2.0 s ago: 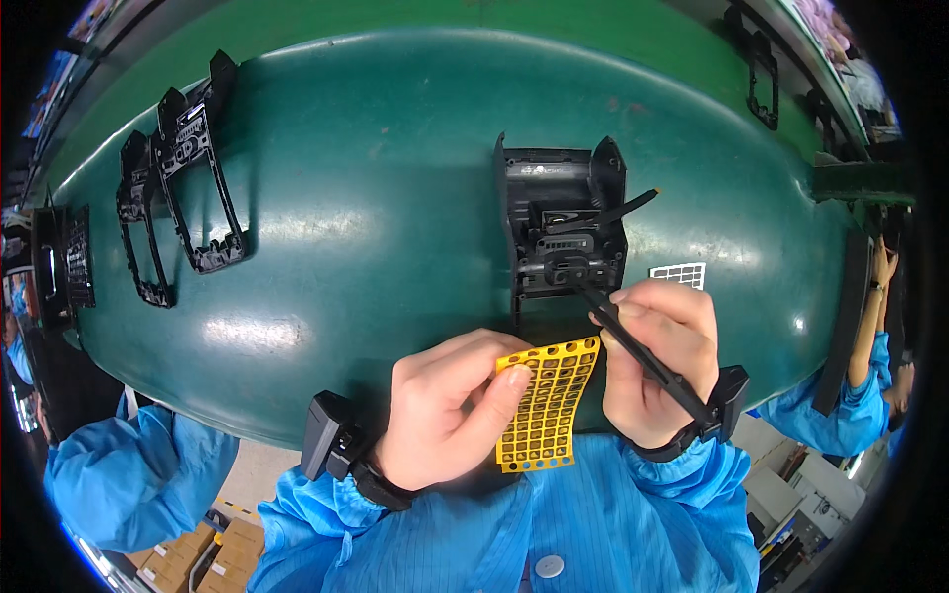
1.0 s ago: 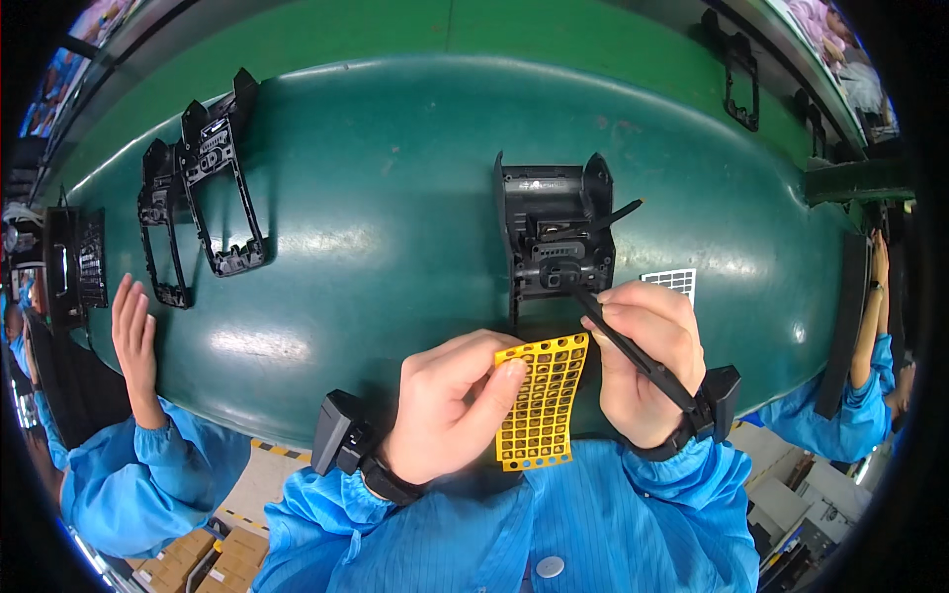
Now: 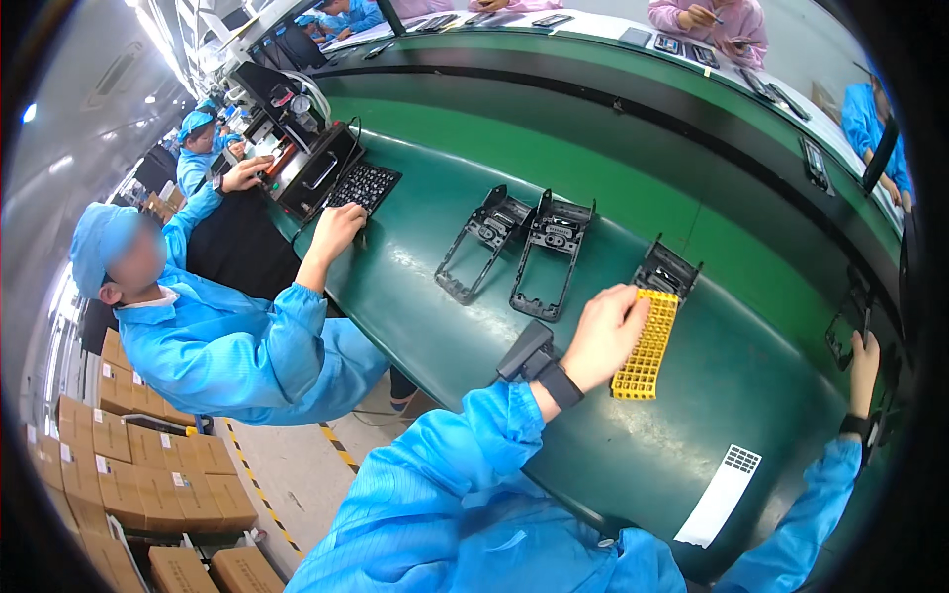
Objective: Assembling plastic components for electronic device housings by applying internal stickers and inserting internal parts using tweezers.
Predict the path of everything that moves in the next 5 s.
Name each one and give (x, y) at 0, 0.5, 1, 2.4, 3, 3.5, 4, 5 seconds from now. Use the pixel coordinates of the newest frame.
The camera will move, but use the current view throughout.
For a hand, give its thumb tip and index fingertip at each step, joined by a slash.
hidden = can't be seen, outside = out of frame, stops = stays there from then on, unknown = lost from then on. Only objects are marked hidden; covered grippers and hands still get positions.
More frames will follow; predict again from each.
yellow sticker sheet: (645, 345) (605, 326) (698, 468) (690, 477) (691, 475) (681, 451) (679, 453) (680, 462)
black tweezers: (866, 322) (722, 457) (837, 447) (841, 444) (839, 445) (791, 465) (692, 502) (716, 473)
black plastic housing frame: (660, 286) (608, 264) (610, 288) stops
black plastic housing frame: (848, 319) (716, 417) (721, 409) stops
left hand: (644, 302)/(640, 306) (596, 283)/(591, 286) (712, 429)/(698, 431) (709, 442)/(695, 443) (708, 440)/(694, 442) (685, 409)/(683, 421) (686, 404)/(694, 411) (689, 419)/(676, 434)
right hand: (858, 340)/(860, 339) (715, 461)/(724, 456) (832, 437)/(824, 437) (830, 443)/(829, 436) (829, 441)/(829, 434) (772, 467)/(766, 466) (669, 502)/(674, 503) (689, 478)/(693, 471)

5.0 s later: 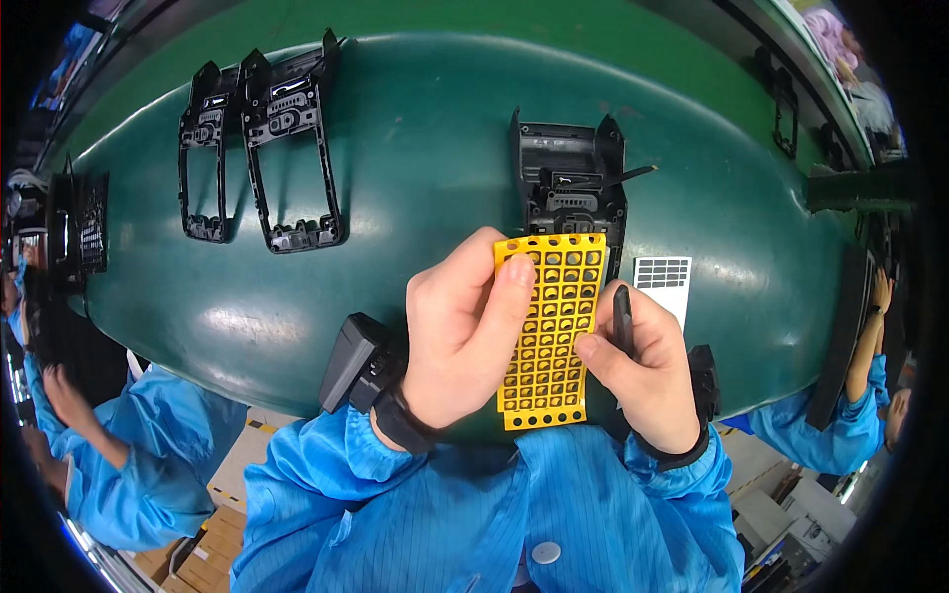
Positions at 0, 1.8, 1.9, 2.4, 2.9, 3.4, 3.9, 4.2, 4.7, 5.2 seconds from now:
yellow sticker sheet: (547, 331) (665, 364) (666, 361) (664, 361) (662, 361) (559, 402) (525, 369) stops
black tweezers: (623, 320) (728, 284) (728, 283) (728, 285) (732, 285) (728, 267) (635, 259) (633, 260) (632, 264) (631, 269)
left hand: (520, 260)/(514, 290) (641, 365)/(638, 355) (639, 362)/(638, 350) (637, 352)/(639, 336) (636, 348)/(638, 329) (579, 369)/(561, 363) (508, 327)/(522, 327) stops
right hand: (579, 344)/(579, 330) (718, 292)/(723, 272) (717, 292)/(722, 270) (718, 293)/(722, 274) (724, 291)/(727, 273) (718, 274)/(723, 250) (615, 268)/(623, 241) (612, 268)/(621, 242) unknown

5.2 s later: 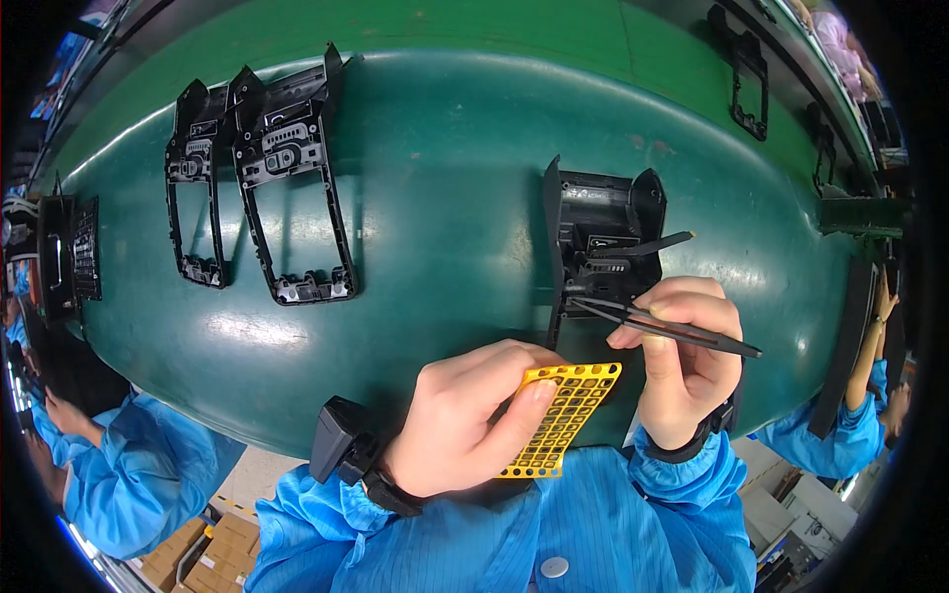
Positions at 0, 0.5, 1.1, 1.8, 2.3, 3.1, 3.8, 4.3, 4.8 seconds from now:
yellow sticker sheet: (558, 420) (564, 414) (567, 432) (573, 430) (564, 439) (544, 413) (549, 433) (549, 422) (551, 425)
black tweezers: (667, 328) (699, 354) (669, 387) (670, 374) (658, 377) (715, 58) (810, 335) (744, 366) (723, 353)
black plastic housing frame: (746, 76) (746, 76) (746, 76) (746, 76) (746, 76) (687, 44) (797, 287) stops
left hand: (539, 381)/(552, 374) (536, 374)/(542, 365) (575, 412)/(569, 393) (578, 402)/(572, 397) (568, 418)/(551, 411) (536, 352)/(536, 357) (558, 375)/(544, 376) (552, 378)/(540, 373) (559, 387)/(544, 373)
right hand: (640, 330)/(656, 307) (698, 370)/(702, 336) (589, 409)/(599, 380) (597, 405)/(611, 393) (588, 412)/(604, 398) (715, 72)/(725, 75) (805, 325)/(802, 324) (747, 378)/(738, 338) (714, 372)/(722, 333)

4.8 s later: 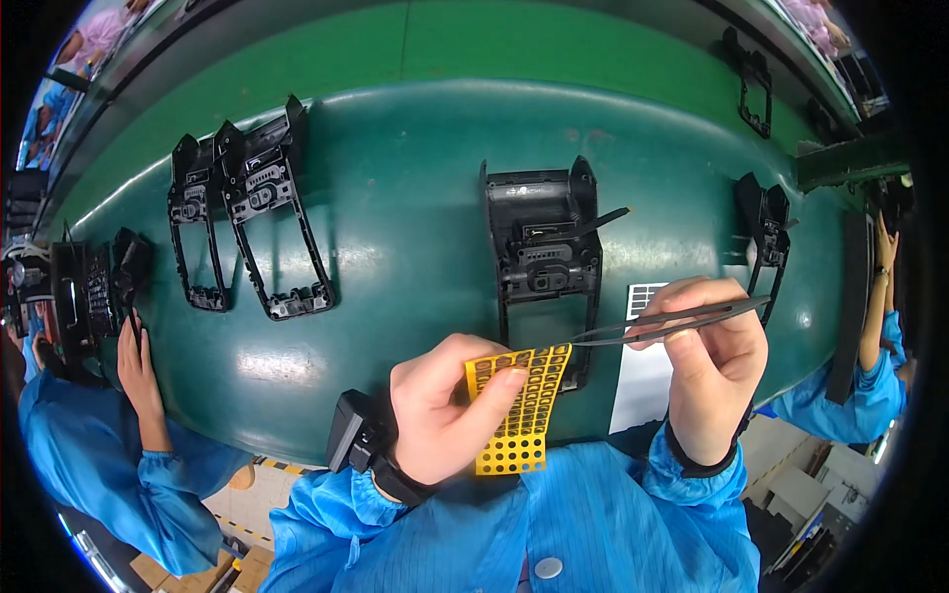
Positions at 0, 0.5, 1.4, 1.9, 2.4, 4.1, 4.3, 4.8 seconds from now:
yellow sticker sheet: (515, 409) (515, 410) (522, 404) (522, 402) (523, 402) (532, 398) (506, 338) (320, 302)
black tweezers: (675, 320) (669, 322) (637, 269) (635, 266) (635, 266) (719, 70) (719, 60) (564, 363)
black plastic housing frame: (546, 270) (546, 270) (546, 270) (546, 270) (546, 270) (538, 268) (514, 218) (289, 187)
black plastic housing frame: (752, 85) (752, 85) (752, 85) (752, 85) (752, 85) (688, 49) (691, 55) (515, 303)
left hand: (519, 372)/(504, 361) (521, 373)/(506, 363) (522, 373)/(516, 367) (524, 372)/(515, 368) (523, 371)/(518, 366) (535, 355)/(527, 350) (500, 281)/(494, 261) (277, 245)/(288, 242)
right hand: (667, 340)/(671, 301) (665, 338)/(667, 301) (637, 275)/(638, 248) (633, 275)/(634, 248) (629, 276)/(632, 245) (711, 75)/(726, 87) (714, 71)/(723, 72) (561, 377)/(577, 346)

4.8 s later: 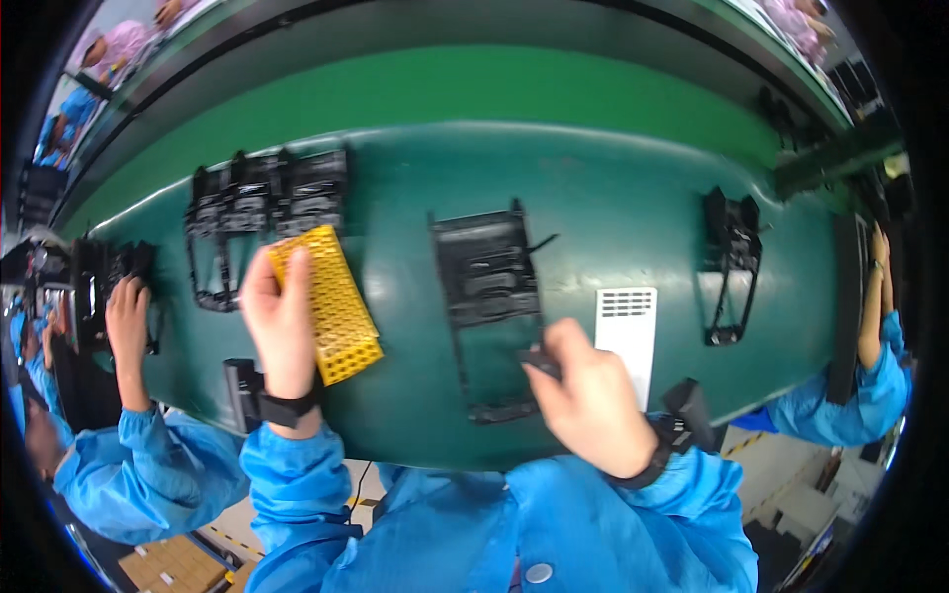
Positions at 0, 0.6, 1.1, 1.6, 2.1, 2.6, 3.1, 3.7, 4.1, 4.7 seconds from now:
yellow sticker sheet: (332, 304) (638, 430) (636, 397) (636, 397) (535, 419) (472, 401) stops
black tweezers: (540, 360) (707, 317) (697, 313) (700, 314) (697, 305) (548, 313) (549, 317) (546, 323) (571, 319) (571, 327)
black plastic housing frame: (311, 208) (305, 229) stops
left hand: (300, 254)/(308, 253) (628, 436)/(611, 424) (624, 406)/(611, 391) (626, 401)/(614, 387) (529, 392)/(521, 398) (463, 371)/(467, 382) (468, 373)/(471, 378) (468, 375)/(466, 380) (458, 369)/(469, 368) (456, 367)/(463, 370)
right hand: (538, 373)/(551, 345) (712, 316)/(700, 312) (683, 320)/(686, 301) (688, 322)/(690, 305) (693, 310)/(691, 290) (534, 325)/(533, 299) (534, 328)/(533, 303) (529, 334)/(527, 308) (562, 329)/(564, 302) (562, 339)/(566, 313)

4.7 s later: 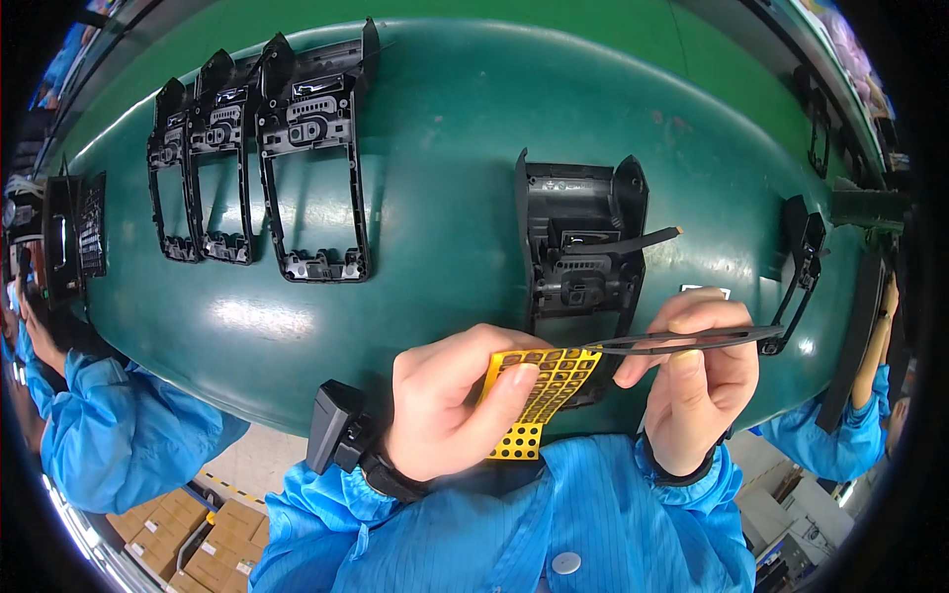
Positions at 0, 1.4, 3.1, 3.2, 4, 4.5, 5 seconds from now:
yellow sticker sheet: (534, 399) (532, 403) (535, 402) (535, 402) (531, 403) (532, 398) (564, 408)
black tweezers: (687, 339) (678, 292) (680, 317) (676, 332) (651, 372) (676, 352) (809, 109)
black plastic housing frame: (581, 274) (581, 274) (581, 274) (581, 274) (581, 274) (581, 274) (602, 281)
black plastic housing frame: (814, 123) (814, 123) (814, 123) (814, 123) (814, 123) (814, 123) (774, 87)
left hand: (524, 364)/(524, 361) (526, 364)/(521, 368) (524, 366)/(520, 371) (524, 364)/(519, 370) (520, 360)/(527, 357) (522, 356)/(525, 353) (569, 355)/(579, 332)
right hand: (676, 354)/(679, 318) (669, 300)/(669, 273) (655, 323)/(667, 295) (642, 334)/(660, 306) (602, 352)/(619, 337) (634, 342)/(659, 320) (801, 100)/(806, 96)

